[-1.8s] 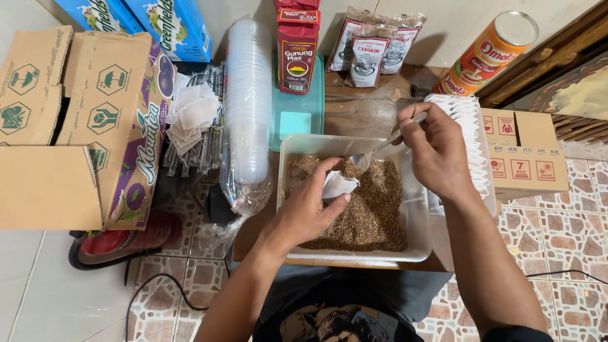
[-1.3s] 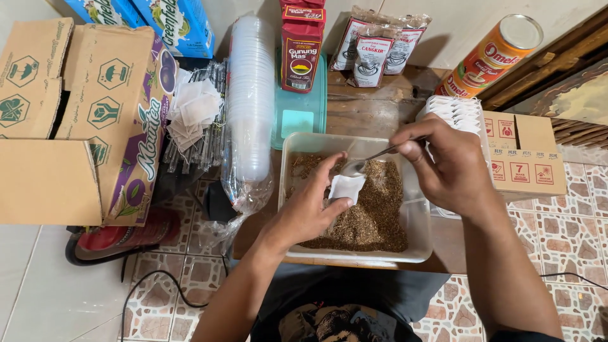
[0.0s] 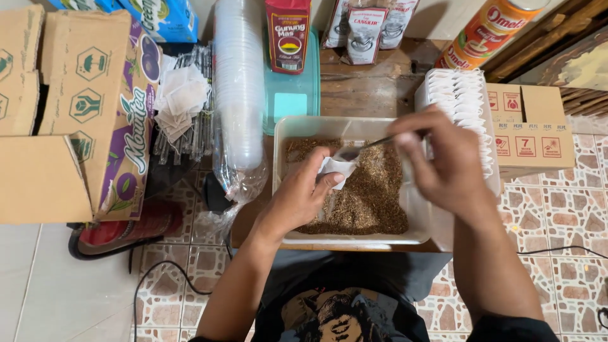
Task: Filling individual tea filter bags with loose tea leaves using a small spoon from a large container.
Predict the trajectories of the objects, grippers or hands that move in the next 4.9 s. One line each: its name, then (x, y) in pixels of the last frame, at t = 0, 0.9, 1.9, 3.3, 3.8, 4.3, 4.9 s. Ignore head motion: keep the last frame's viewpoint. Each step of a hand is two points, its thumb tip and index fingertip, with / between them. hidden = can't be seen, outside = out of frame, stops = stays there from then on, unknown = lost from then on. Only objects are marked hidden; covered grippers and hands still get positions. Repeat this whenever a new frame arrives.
small metal spoon: (375, 143) (337, 188) (354, 186) (360, 144) (374, 155) (381, 167) (431, 199)
white tea filter bag: (336, 171) (322, 161) (322, 158) (333, 172) stops
left hand: (341, 179)/(337, 161) (338, 175)/(327, 142) (337, 176)/(322, 136) (353, 194)/(339, 148) (345, 184)/(343, 153) (350, 183)/(348, 163) (346, 180)/(346, 163)
right hand: (399, 139)/(396, 132) (352, 176)/(343, 177) (364, 171)/(352, 166) (384, 127)/(377, 120) (394, 150)/(390, 148) (395, 157)/(388, 157) (454, 195)/(450, 189)

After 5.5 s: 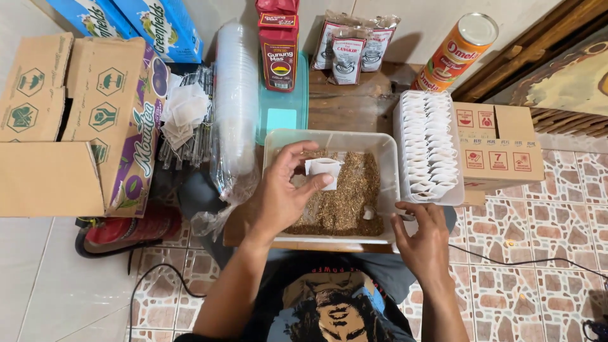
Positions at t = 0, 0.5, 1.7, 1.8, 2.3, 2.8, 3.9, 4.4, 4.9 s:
small metal spoon: (391, 215) (391, 219) (362, 202) (362, 202) (362, 202) hidden (366, 200) (365, 198) (355, 202)
white tea filter bag: (323, 173) (327, 172) (345, 188) (345, 187) (344, 185) (338, 186) (308, 184) (309, 185) (304, 178)
left hand: (327, 180)/(315, 147) (332, 179)/(315, 149) (333, 191)/(331, 183) (330, 192)/(326, 189) (333, 193)/(332, 177) (335, 194)/(333, 180) (324, 198)/(314, 166) (323, 201)/(308, 163) (319, 186)/(311, 166)
right hand: (394, 217)/(399, 205) (394, 221)/(395, 212) (347, 197)/(347, 192) (346, 195)/(345, 184) (342, 194)/(342, 185) (335, 198)/(338, 193) (375, 169)/(376, 173) (379, 169)/(381, 171) (368, 207)/(359, 205)

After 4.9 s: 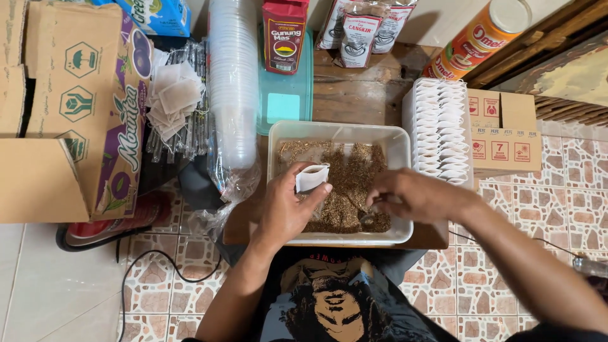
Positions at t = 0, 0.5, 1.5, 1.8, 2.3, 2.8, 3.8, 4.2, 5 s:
small metal spoon: (371, 209) (337, 191) (354, 183) (399, 155) (383, 140) (380, 165) (399, 208) (408, 211) (408, 211)
white tea filter bag: (312, 178) (310, 178) (306, 179) (319, 181) (331, 185) (335, 180) (335, 178) (335, 184) (338, 187)
left hand: (328, 187)/(319, 164) (319, 191)/(311, 167) (314, 190)/(309, 171) (326, 195)/(324, 174) (337, 199)/(334, 176) (342, 197)/(343, 170) (335, 192)/(341, 170) (339, 197)/(339, 168) (336, 198)/(326, 196)
right hand: (379, 209)/(369, 206) (349, 181)/(344, 178) (363, 164)/(352, 161) (421, 129)/(410, 122) (400, 117)/(391, 111) (398, 168)/(391, 164) (402, 202)/(402, 199) (438, 198)/(431, 212) (336, 199)/(340, 198)

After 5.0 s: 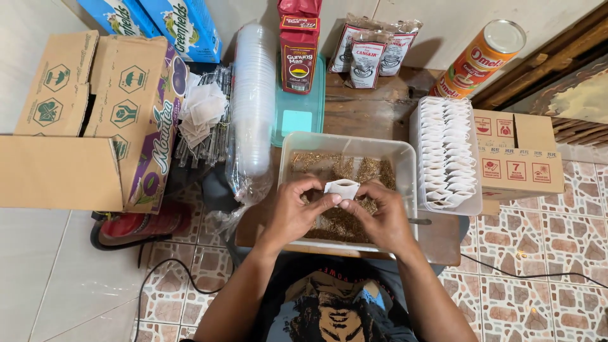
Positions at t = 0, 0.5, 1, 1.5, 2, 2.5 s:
white tea filter bag: (341, 190) (346, 187) (351, 195) (502, 196) (479, 204) (476, 206)
left hand: (338, 199)/(330, 199) (346, 200)/(342, 174) (351, 208)/(337, 206) (445, 195)/(447, 179) (445, 190)/(443, 185) (460, 196)/(449, 192)
right hand: (339, 202)/(343, 201) (343, 203)/(351, 203) (351, 219)/(364, 205) (506, 208)/(510, 192) (481, 212)/(483, 198) (476, 213)/(475, 198)

